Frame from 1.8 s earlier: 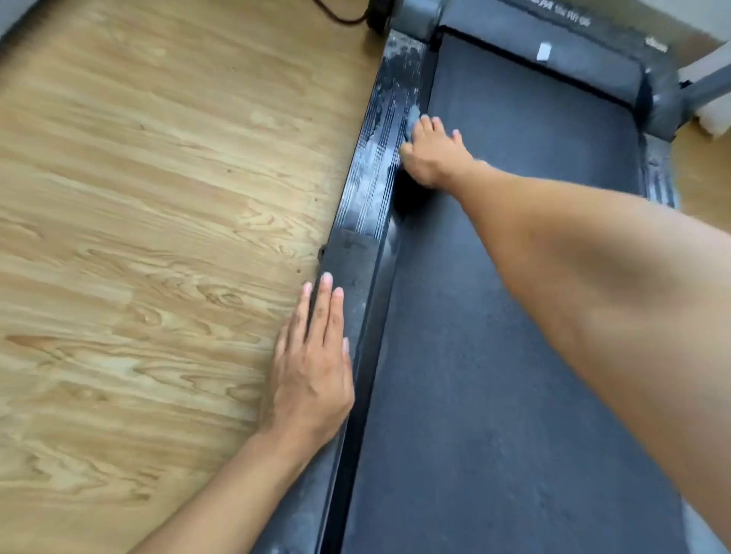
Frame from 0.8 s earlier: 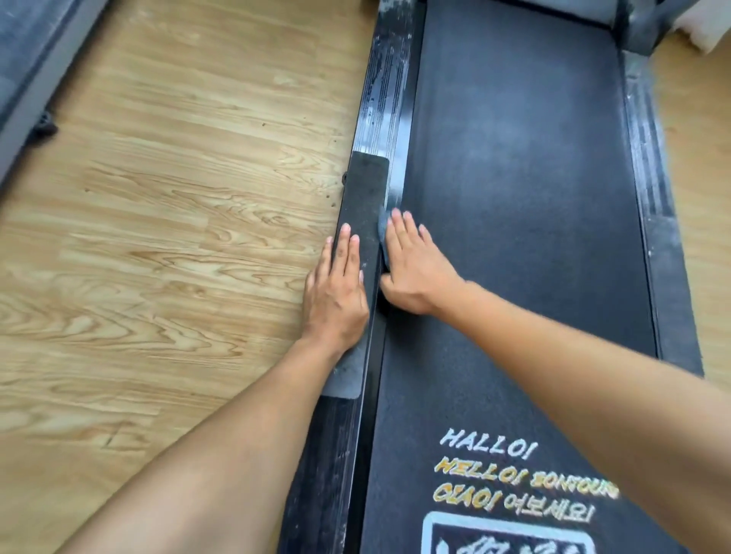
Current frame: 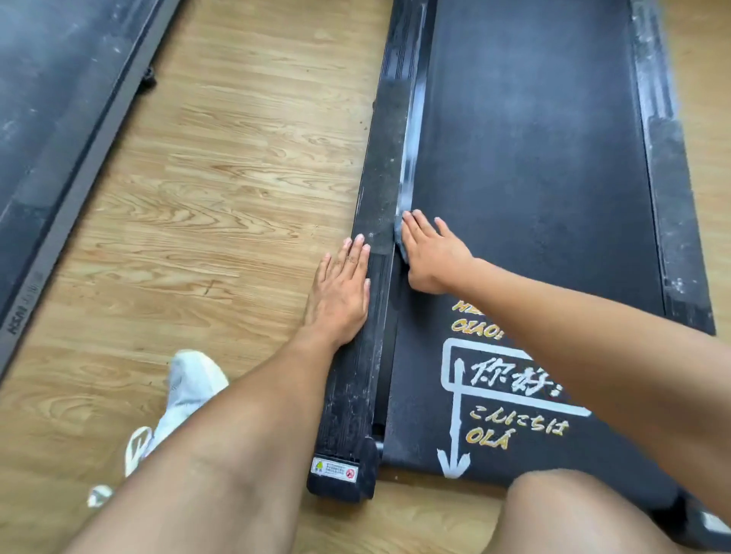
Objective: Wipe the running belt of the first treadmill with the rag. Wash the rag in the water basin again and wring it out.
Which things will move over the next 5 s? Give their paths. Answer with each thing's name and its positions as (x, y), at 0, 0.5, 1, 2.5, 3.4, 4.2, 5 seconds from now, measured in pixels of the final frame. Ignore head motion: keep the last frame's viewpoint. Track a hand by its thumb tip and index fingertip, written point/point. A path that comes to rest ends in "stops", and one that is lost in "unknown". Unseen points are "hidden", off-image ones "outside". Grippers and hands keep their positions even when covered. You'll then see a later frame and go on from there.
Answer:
blue and gray striped rag: (401, 238) (389, 378) (380, 406) hidden outside outside outside
left hand: (364, 277)/(362, 242) (364, 257)/(369, 229) (374, 267)/(377, 234) unknown
right hand: (414, 262)/(406, 219) (409, 394)/(395, 364) (391, 413)/(390, 410) unknown

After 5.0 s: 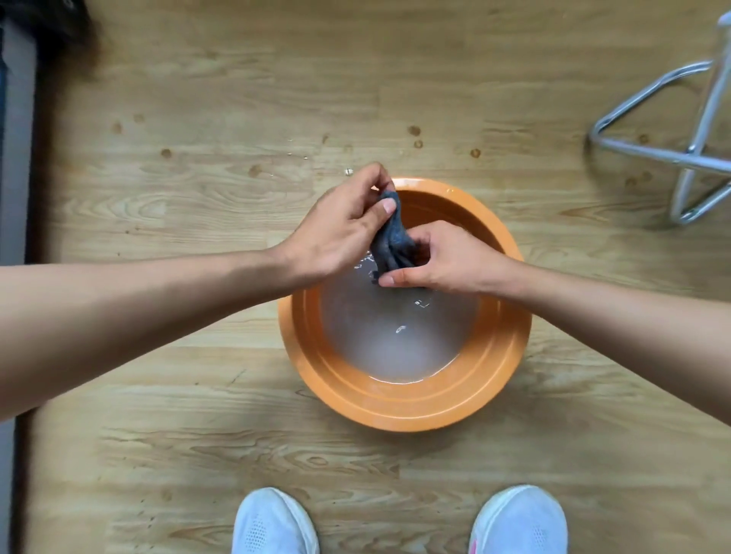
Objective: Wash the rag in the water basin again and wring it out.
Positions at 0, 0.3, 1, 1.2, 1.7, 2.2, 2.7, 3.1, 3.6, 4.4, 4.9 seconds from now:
blue and gray striped rag: (392, 238) (396, 262) (397, 278) (395, 283) (406, 283) (391, 263) (408, 293) (400, 262) (401, 295) (402, 288) (385, 305)
left hand: (387, 204)/(385, 206) (389, 244)/(375, 245) (391, 269)/(393, 278) (387, 264)/(380, 278) (388, 247)/(388, 254) (371, 268)/(382, 294) (388, 248)/(399, 266) (376, 263)/(392, 283) (379, 275)/(377, 263) (367, 264)/(359, 260) (376, 268)/(387, 291)
right hand: (377, 283)/(398, 271) (395, 274)/(417, 268) (414, 283)/(392, 269) (413, 289)/(420, 275) (415, 285)/(420, 267) (379, 259)/(387, 277) (396, 263)/(405, 278) (386, 259)/(389, 254) (400, 260)/(417, 288) (414, 249)/(414, 272) (386, 269)/(394, 258)

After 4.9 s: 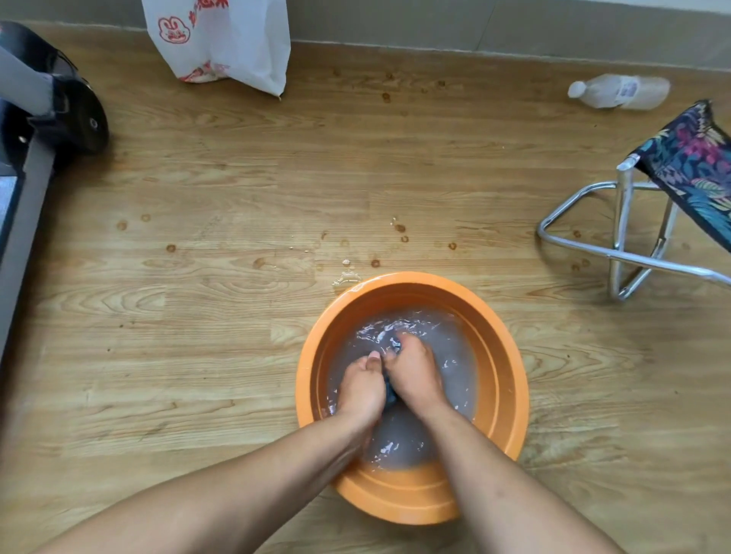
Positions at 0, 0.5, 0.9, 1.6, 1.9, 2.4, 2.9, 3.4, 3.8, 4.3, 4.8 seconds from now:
blue and gray striped rag: (389, 386) (401, 372) (392, 370) (400, 344) (392, 365) (399, 373) (391, 367) (398, 382) (401, 367) (416, 362) (424, 357)
left hand: (379, 351)/(392, 372) (380, 342)/(394, 363) (373, 351)/(384, 374) (383, 346)/(395, 361) (378, 342)/(382, 365) (395, 341)/(400, 350) (380, 346)/(377, 369) (392, 335)/(404, 360) (378, 345)/(386, 376) (406, 334)/(401, 317) (420, 354)/(409, 345)
right hand: (388, 350)/(392, 338) (387, 344)/(402, 356) (384, 340)/(384, 333) (389, 342)/(400, 327) (385, 328)/(401, 345) (399, 348)/(405, 351) (399, 328)/(405, 337) (393, 338)/(414, 356) (393, 314)/(410, 344) (425, 341)/(400, 334) (409, 333)/(392, 316)

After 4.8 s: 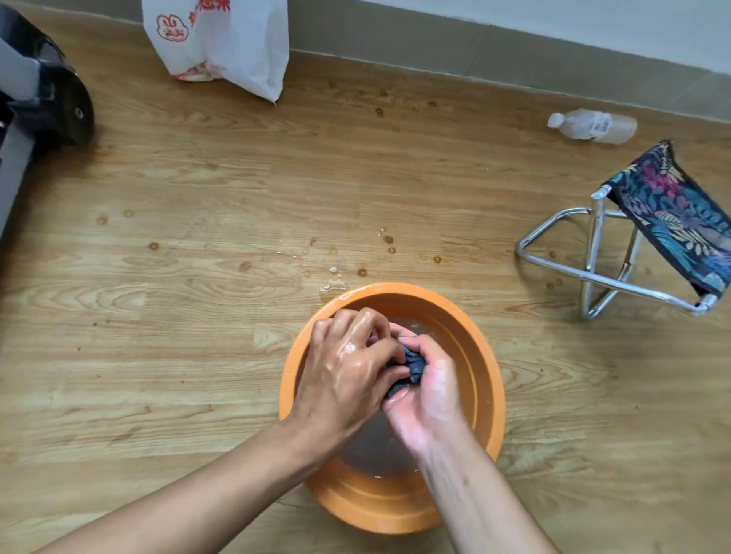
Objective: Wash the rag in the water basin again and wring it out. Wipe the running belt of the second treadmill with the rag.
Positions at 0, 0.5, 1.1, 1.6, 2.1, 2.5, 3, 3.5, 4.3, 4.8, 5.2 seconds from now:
blue and gray striped rag: (409, 367) (404, 351) (384, 363) (410, 352) (423, 357) (414, 352) (405, 345) hidden hidden hidden hidden
left hand: (406, 364)/(395, 355) (344, 348)/(345, 337) (345, 362)/(357, 363) (347, 371)/(359, 367) (349, 374)/(363, 363) (348, 374)/(361, 364) (340, 377)/(356, 355) outside unknown
right hand: (395, 343)/(380, 325) (379, 334)/(370, 332) (390, 305)/(400, 338) (402, 328)/(398, 322) (415, 337)/(417, 337) (386, 307)/(405, 337) (380, 341)/(399, 361) (405, 441)/(452, 457) unknown

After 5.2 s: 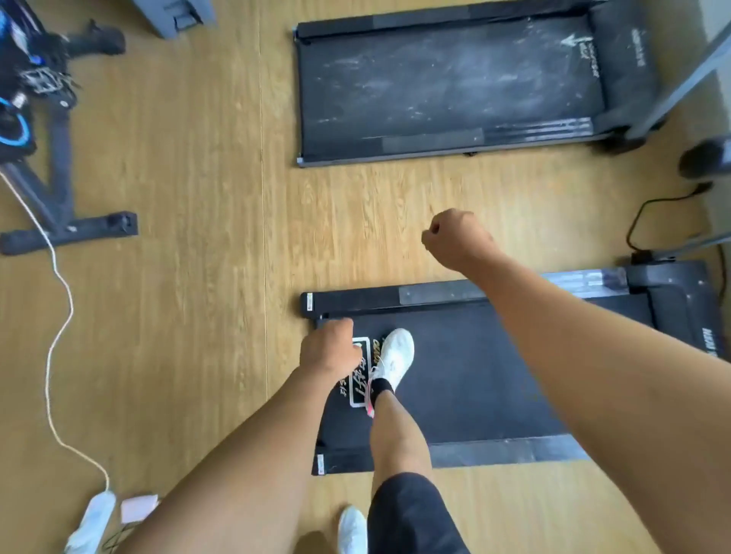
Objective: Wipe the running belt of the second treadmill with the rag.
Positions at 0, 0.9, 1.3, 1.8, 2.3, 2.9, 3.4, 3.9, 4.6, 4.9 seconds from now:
left hand: (347, 344)/(345, 343) outside outside outside outside outside outside outside outside outside
right hand: (439, 234)/(442, 245) outside outside outside outside outside outside outside outside outside

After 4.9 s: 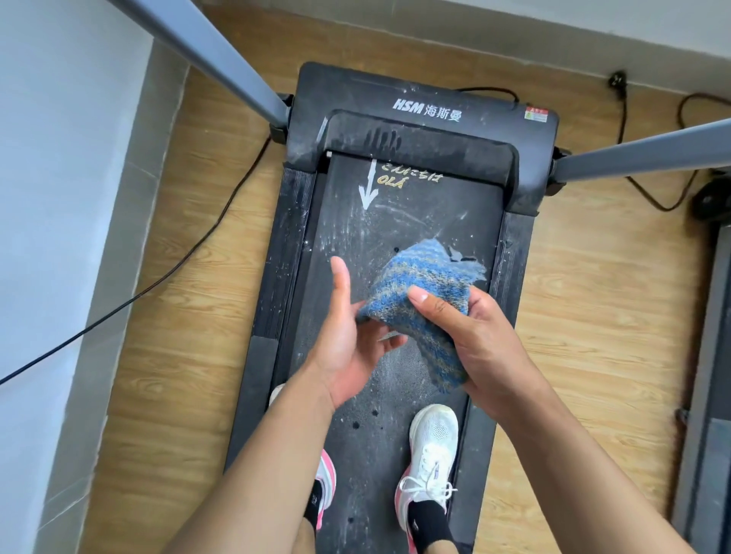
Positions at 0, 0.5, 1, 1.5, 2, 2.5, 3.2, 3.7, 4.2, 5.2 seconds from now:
blue and gray striped rag: (425, 297) (422, 299) (397, 283) (403, 288) (426, 272) (411, 285) (382, 274) (363, 239) (344, 190) (345, 199)
left hand: (339, 259)/(410, 291) (387, 268)/(406, 273) (371, 287)/(341, 250) (363, 275)/(354, 260) (361, 227)/(355, 240) (381, 272)/(366, 247) (359, 249)/(362, 244) (343, 243)/(343, 232) (305, 219)/(302, 199) (307, 222)/(302, 199)
right hand: (416, 294)/(402, 288) (431, 281)/(407, 282) (448, 293)/(438, 290) (447, 298)/(452, 271) (495, 241)/(485, 259) (449, 269)/(461, 260) (392, 286)/(402, 275) (372, 237)/(375, 232) (341, 213)/(343, 209) (325, 207)/(342, 182)

